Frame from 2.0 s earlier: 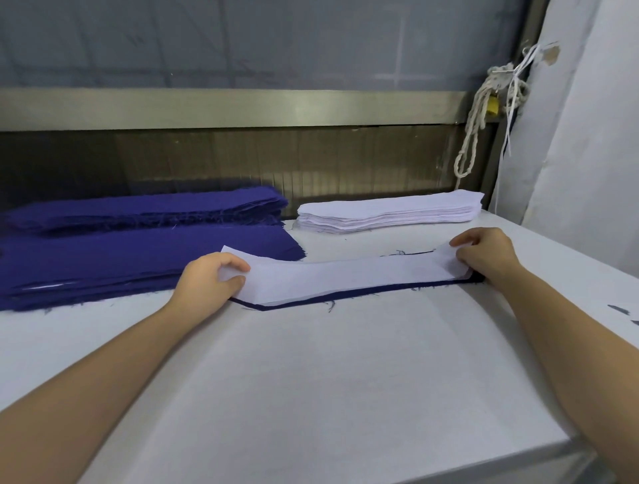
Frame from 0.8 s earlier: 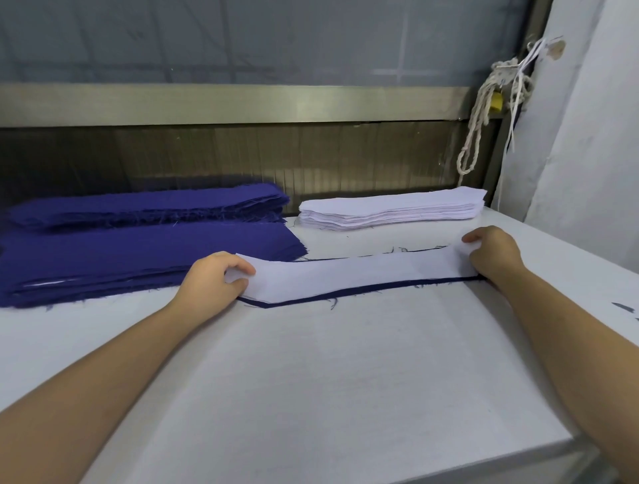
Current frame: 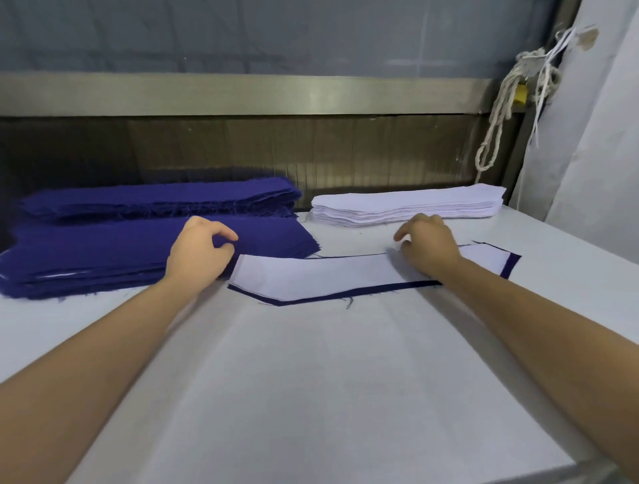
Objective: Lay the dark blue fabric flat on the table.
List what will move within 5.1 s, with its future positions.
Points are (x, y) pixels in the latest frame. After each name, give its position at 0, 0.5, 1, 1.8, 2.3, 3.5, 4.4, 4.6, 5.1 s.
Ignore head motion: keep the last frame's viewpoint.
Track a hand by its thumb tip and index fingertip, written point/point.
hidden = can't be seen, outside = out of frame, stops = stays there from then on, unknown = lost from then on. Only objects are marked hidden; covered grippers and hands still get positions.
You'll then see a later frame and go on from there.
dark blue fabric strip: (165, 193) (165, 193) (147, 188) (140, 188) (150, 187) (354, 250) (368, 268) stops
left hand: (226, 242)/(235, 235) (221, 208)/(221, 199) (213, 205)/(215, 198) (186, 193)/(195, 193) (167, 186)/(142, 182) (263, 244)/(259, 229) (238, 242)/(254, 244) (248, 251)/(255, 252) (249, 254)/(262, 251)
right hand: (408, 238)/(396, 234) (269, 190)/(259, 174) (256, 183)/(253, 183) (238, 159)/(235, 161) (262, 174)/(252, 169) (472, 227)/(459, 237) (496, 245)/(473, 240) (500, 247)/(476, 243) (512, 240)/(488, 230)

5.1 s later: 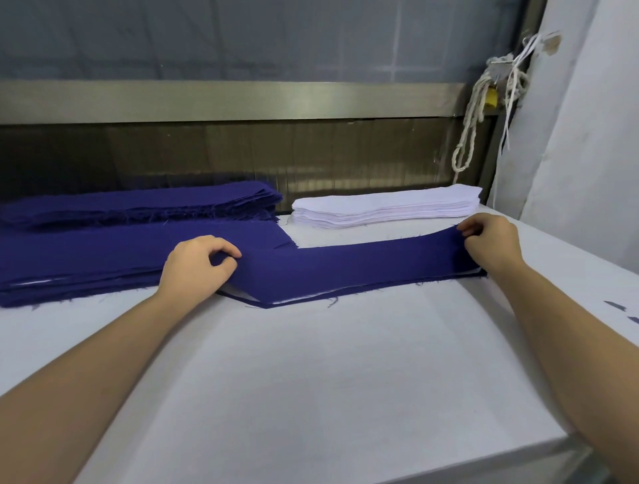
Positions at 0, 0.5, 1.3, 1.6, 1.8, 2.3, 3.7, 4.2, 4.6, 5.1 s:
dark blue fabric strip: (347, 266) (349, 274) (350, 274) (351, 275) (351, 274) (284, 239) (134, 238) stops
dark blue fabric strip: hidden hidden hidden hidden hidden hidden (146, 196) (153, 193) (152, 187) (190, 203)
left hand: (226, 257)/(238, 253) (235, 275)/(246, 250) (242, 268)/(241, 261) (251, 253)/(250, 247) (247, 266)/(253, 243) (153, 236)/(183, 238) (97, 211)/(92, 191) (153, 196)/(154, 189) (152, 189)/(151, 179) (164, 212)/(167, 205)
right hand: (482, 238)/(460, 228) (464, 251)/(457, 244) (463, 241)/(468, 219) (477, 245)/(471, 215) (481, 244)/(462, 210) (423, 224)/(401, 210) (227, 191)/(221, 182) (212, 188)/(218, 193) (222, 173)/(215, 174) (312, 204)/(307, 206)

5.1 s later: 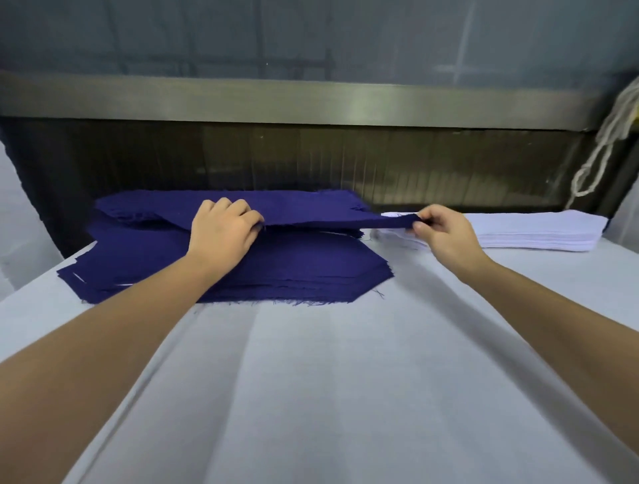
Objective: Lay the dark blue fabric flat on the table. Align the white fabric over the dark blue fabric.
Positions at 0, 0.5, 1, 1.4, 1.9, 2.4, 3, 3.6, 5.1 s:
dark blue fabric strip: (285, 213) (405, 282) (440, 297) (446, 305) (459, 317) stops
white fabric strip: hidden (499, 224) (499, 224) (499, 224) (499, 224) (495, 221) (493, 222) (450, 228) (431, 297)
left hand: (257, 220)/(258, 212) (363, 285)/(359, 281) (382, 297)/(381, 290) (383, 301)/(383, 306) (392, 273)/(397, 274) (389, 227)/(399, 224) (392, 203)/(395, 198) (344, 230)/(347, 222) (324, 292)/(329, 289)
right hand: (415, 225)/(413, 228) (530, 265)/(525, 283) (539, 286)/(539, 281) (474, 288)/(473, 274) (465, 252)/(457, 235) (443, 226)/(433, 230) (407, 220)/(404, 220) (479, 234)/(470, 223) (584, 290)/(561, 280)

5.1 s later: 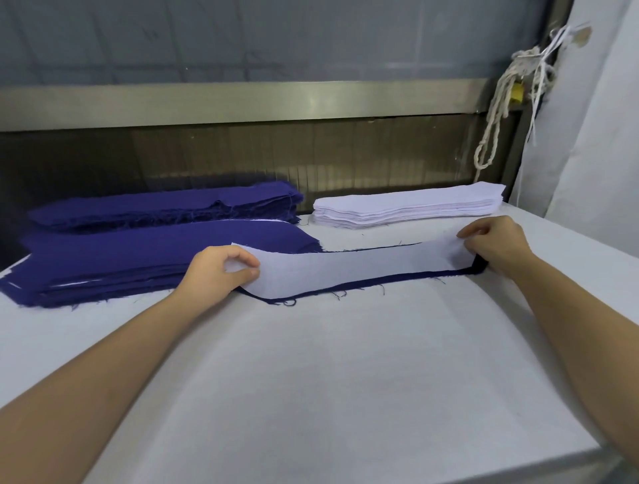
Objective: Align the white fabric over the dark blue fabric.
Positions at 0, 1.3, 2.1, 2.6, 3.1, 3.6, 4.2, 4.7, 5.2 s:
white fabric strip: (409, 199) (409, 199) (409, 199) (403, 190) (407, 187) (410, 189) (355, 219) (357, 242) (359, 268)
left hand: (256, 270)/(259, 267) (250, 278)/(260, 269) (268, 224)/(277, 220) (293, 218)/(301, 214) (314, 199)/(317, 183) (328, 184)/(332, 195) (280, 226)/(283, 211) (250, 249)/(257, 245) (246, 266)/(255, 263)
right hand: (474, 243)/(457, 238) (471, 245)/(463, 250) (390, 215)/(383, 202) (369, 200)/(367, 204) (355, 185)/(355, 189) (350, 202)/(351, 199) (412, 205)/(420, 205) (456, 240)/(447, 221) (478, 236)/(464, 233)

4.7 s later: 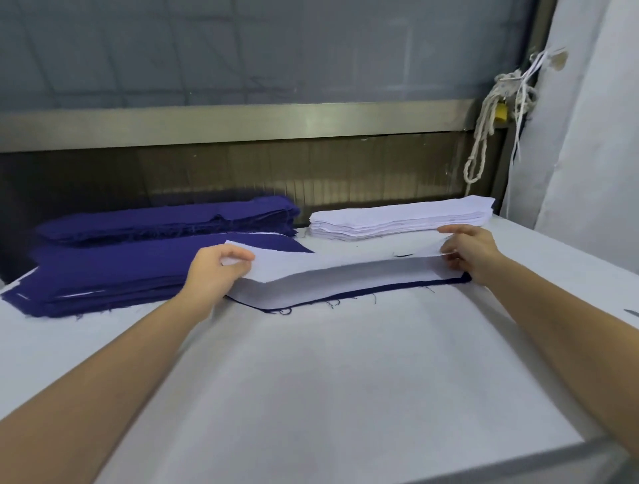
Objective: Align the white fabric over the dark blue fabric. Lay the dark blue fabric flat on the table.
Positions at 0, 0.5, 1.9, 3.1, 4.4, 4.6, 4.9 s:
white fabric strip: (347, 253) (350, 278) (348, 279) (349, 285) stops
dark blue fabric strip: (168, 217) (168, 217) (168, 217) (165, 217) (318, 228) (330, 247) (349, 270)
left hand: (248, 261)/(254, 257) (243, 277)/(252, 274) (234, 278)/(239, 263) (214, 223)/(207, 216) (221, 229)/(221, 220) (241, 251)/(242, 235) (257, 271)/(254, 252)
right hand: (446, 251)/(436, 233) (466, 247)/(453, 245) (458, 256)/(457, 249) (250, 207)/(239, 205) (397, 225)/(402, 204) (423, 235)/(426, 206) (447, 256)/(437, 233)

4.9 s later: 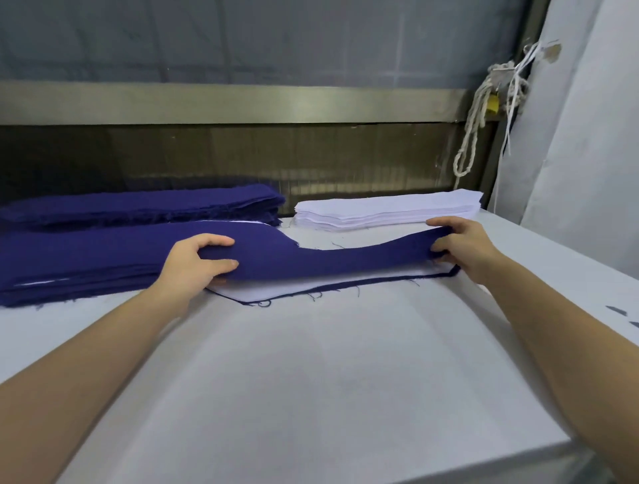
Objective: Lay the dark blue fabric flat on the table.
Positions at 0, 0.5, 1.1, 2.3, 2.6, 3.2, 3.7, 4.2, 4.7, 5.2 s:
dark blue fabric strip: (334, 261) (330, 264) (333, 271) (337, 272) (338, 270) (334, 269) (334, 270) (329, 267) (321, 265) (218, 241)
left hand: (237, 261)/(234, 241) (216, 255)/(218, 246) (218, 265)/(231, 265) (228, 273)/(228, 244) (233, 268)/(225, 236) (233, 263)/(229, 243) (214, 251)/(223, 247) (211, 254)/(207, 254) (196, 254)/(193, 246) (72, 222)/(82, 216)
right hand: (434, 249)/(424, 226) (441, 244)/(430, 223) (458, 251)/(441, 229) (454, 254)/(436, 233) (455, 252)/(433, 233) (453, 247)/(429, 233) (454, 251)/(435, 235) (457, 255)/(438, 239) (445, 248)/(435, 224) (354, 229)/(347, 211)

